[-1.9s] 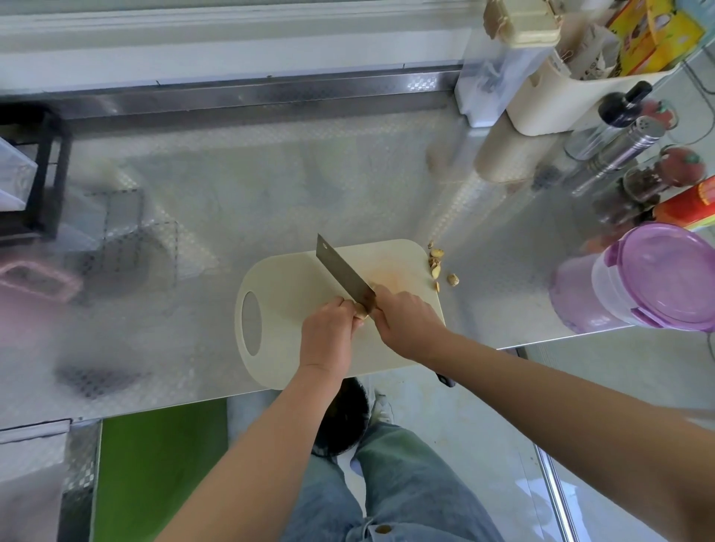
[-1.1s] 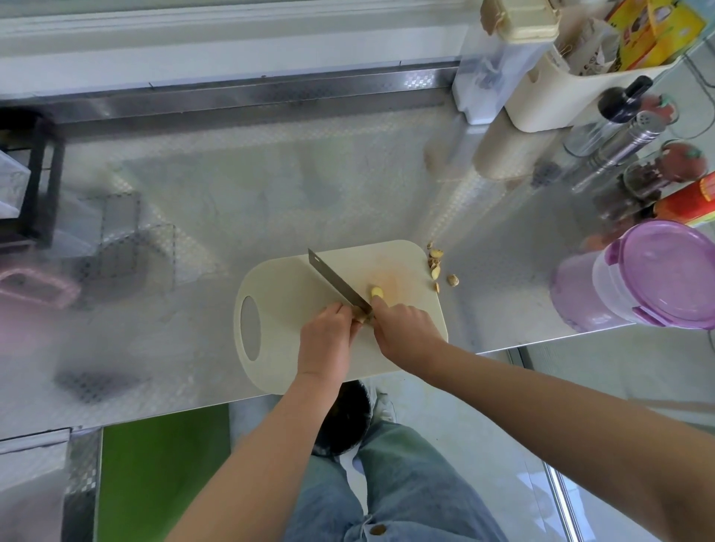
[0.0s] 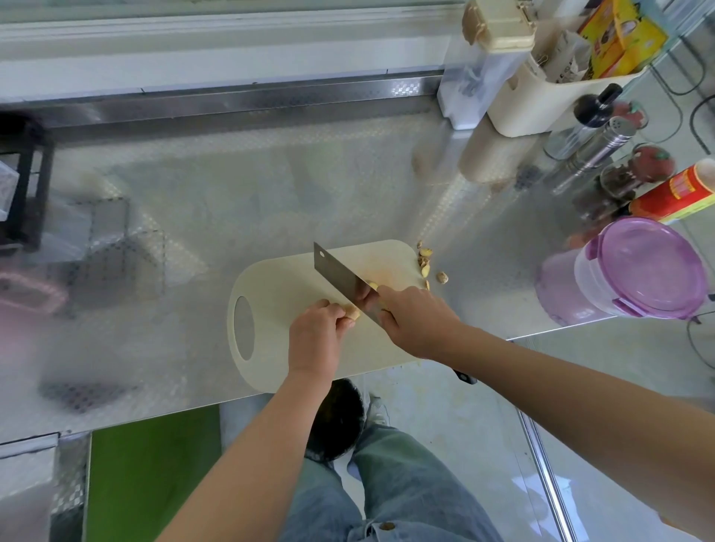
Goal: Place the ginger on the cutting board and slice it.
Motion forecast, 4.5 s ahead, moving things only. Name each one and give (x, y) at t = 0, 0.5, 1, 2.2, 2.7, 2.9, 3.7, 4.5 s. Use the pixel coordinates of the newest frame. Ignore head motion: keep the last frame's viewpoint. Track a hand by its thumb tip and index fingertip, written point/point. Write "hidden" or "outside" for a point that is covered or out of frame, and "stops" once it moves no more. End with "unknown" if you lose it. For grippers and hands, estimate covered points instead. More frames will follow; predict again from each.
cleaver with black handle: (360, 293) (361, 300) (344, 290) (345, 296) (348, 301) (349, 300) (344, 292) (339, 291)
left hand: (347, 318)/(340, 319) (345, 324)/(342, 322) (348, 330)/(350, 325) (346, 326)/(348, 321) (348, 324)/(345, 322) (349, 334)/(343, 326) (342, 320)/(338, 319) (339, 316)/(335, 319)
right hand: (382, 302)/(380, 295) (389, 309)/(397, 316) (369, 304)/(368, 298) (370, 309)/(366, 297) (381, 322)/(374, 308) (381, 319)/(375, 308) (372, 312)/(369, 291) (366, 311)/(364, 287)

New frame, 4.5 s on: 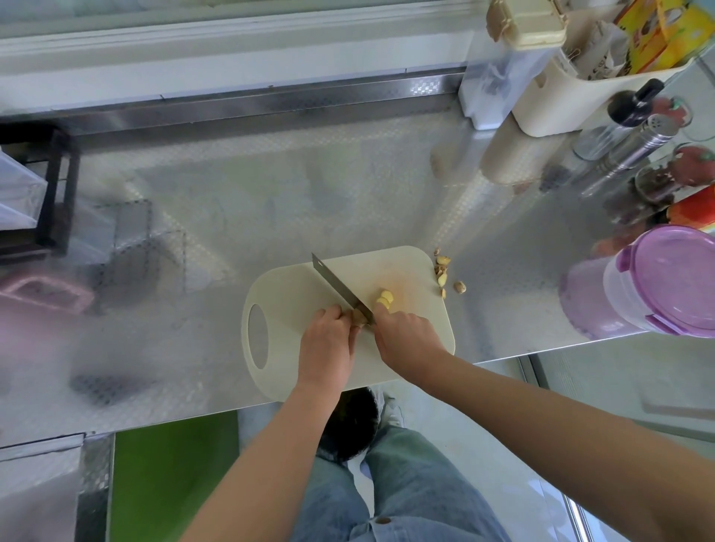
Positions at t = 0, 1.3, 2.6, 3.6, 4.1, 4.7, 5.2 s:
cleaver with black handle: (353, 301) (376, 286) (363, 311) (351, 300) (349, 306) (357, 287) (355, 308)
right hand: (380, 322)/(379, 296) (394, 306)/(404, 308) (393, 322)/(391, 317) (374, 315)/(373, 313) (381, 324)/(376, 318) (378, 300)/(388, 301) (386, 320)/(383, 317)

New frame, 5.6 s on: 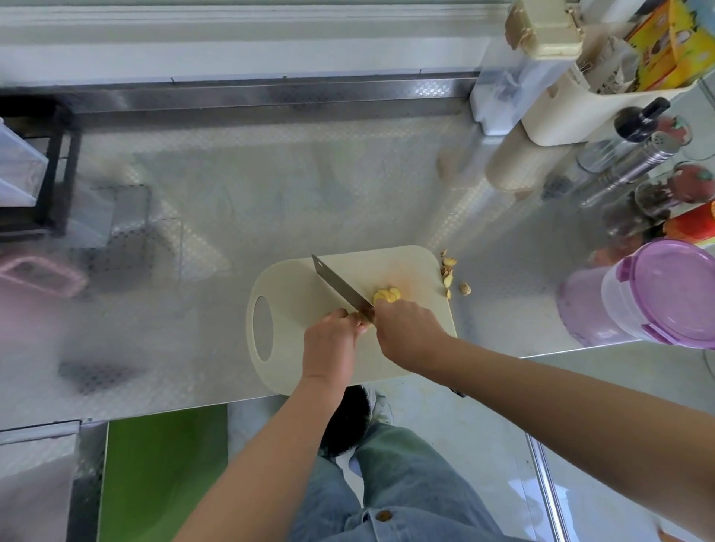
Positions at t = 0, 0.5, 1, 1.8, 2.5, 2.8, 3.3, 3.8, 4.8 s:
cleaver with black handle: (356, 301) (361, 305) (350, 299) (361, 298) (357, 304) (353, 301) (340, 293) (348, 302) (359, 300)
left hand: (356, 346)/(354, 343) (358, 318)/(355, 322) (359, 332)/(356, 334) (358, 326)/(349, 331) (354, 338)/(351, 342) (358, 336)/(353, 338) stops
right hand: (387, 317)/(381, 314) (391, 321)/(385, 313) (383, 319)/(374, 308) (380, 307)/(385, 307) (386, 319)/(380, 315) (380, 314)/(376, 312) (370, 311)/(365, 307) (378, 321)/(373, 311) (385, 318)/(392, 320)

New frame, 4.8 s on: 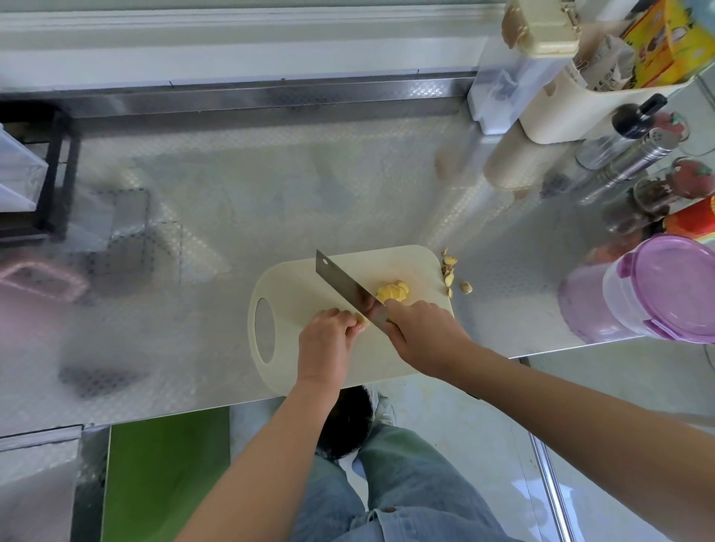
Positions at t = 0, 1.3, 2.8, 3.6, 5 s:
cleaver with black handle: (361, 300) (358, 305) (365, 312) (359, 310) (346, 291)
left hand: (357, 334)/(350, 336) (357, 334)/(351, 338) (358, 327)/(353, 333) (355, 331)/(352, 335) (341, 339)/(337, 331)
right hand: (387, 317)/(394, 320) (390, 322)/(385, 319) (394, 333)/(391, 326) (391, 329)/(386, 320) (369, 308)/(369, 304)

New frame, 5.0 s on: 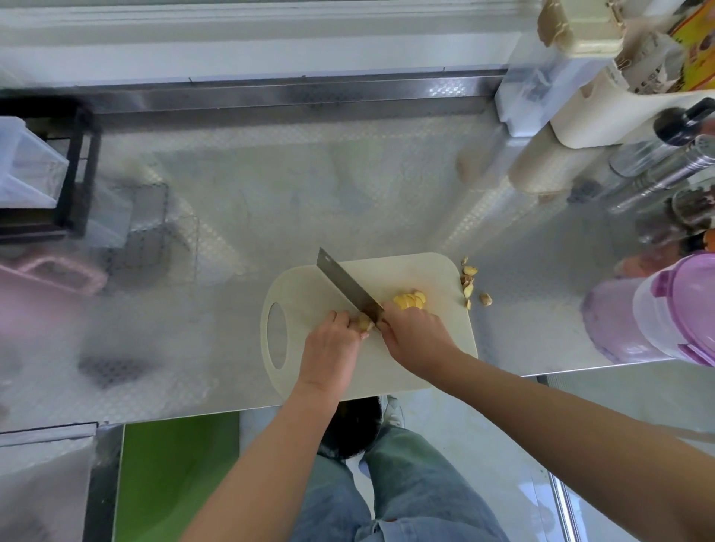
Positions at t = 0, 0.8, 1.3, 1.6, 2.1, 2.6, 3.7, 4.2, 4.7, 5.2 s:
cleaver with black handle: (361, 300) (395, 302) (387, 325) (389, 325) (382, 323) (382, 325) (372, 312) (372, 320) (362, 304) (366, 318)
piece of ginger root: (361, 324) (349, 323) (368, 345) (369, 344) (365, 337) stops
left hand: (353, 348)/(351, 340) (358, 312)/(343, 316) (348, 368)/(359, 343) (352, 358)/(357, 348) (356, 352)/(370, 336) (356, 348)/(367, 334) (355, 351)/(363, 340) stops
right hand: (384, 319)/(384, 314) (413, 326)/(425, 336) (402, 342)/(415, 353) (404, 345)/(416, 355) (404, 338)/(413, 343) (407, 340)/(416, 347) (389, 327)/(401, 334) (397, 338)/(404, 343) (377, 325)/(386, 327) (392, 339)/(393, 336)

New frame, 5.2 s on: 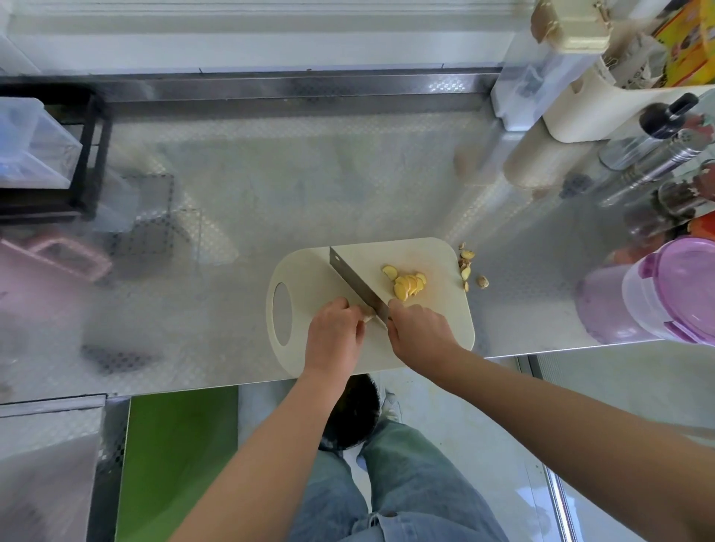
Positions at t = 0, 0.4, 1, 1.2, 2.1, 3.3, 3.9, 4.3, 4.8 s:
cleaver with black handle: (369, 296) (369, 283) (371, 301) (364, 299) (370, 298) (367, 282) (363, 301) (351, 295) (367, 284)
left hand: (357, 327)/(364, 319) (356, 333)/(358, 329) (357, 326)/(357, 325) (358, 329)/(367, 320) (357, 329)/(355, 326) (359, 332)/(352, 328) (357, 330)/(352, 328) (359, 337)/(355, 334) (360, 344)/(353, 336)
right hand: (393, 316)/(394, 313) (382, 302)/(397, 311) (395, 314)/(400, 320) (391, 317)/(392, 317) (385, 311)/(402, 319) (381, 304)/(399, 315) (384, 313)/(394, 320) (376, 315)/(378, 312) (376, 303)/(391, 313)

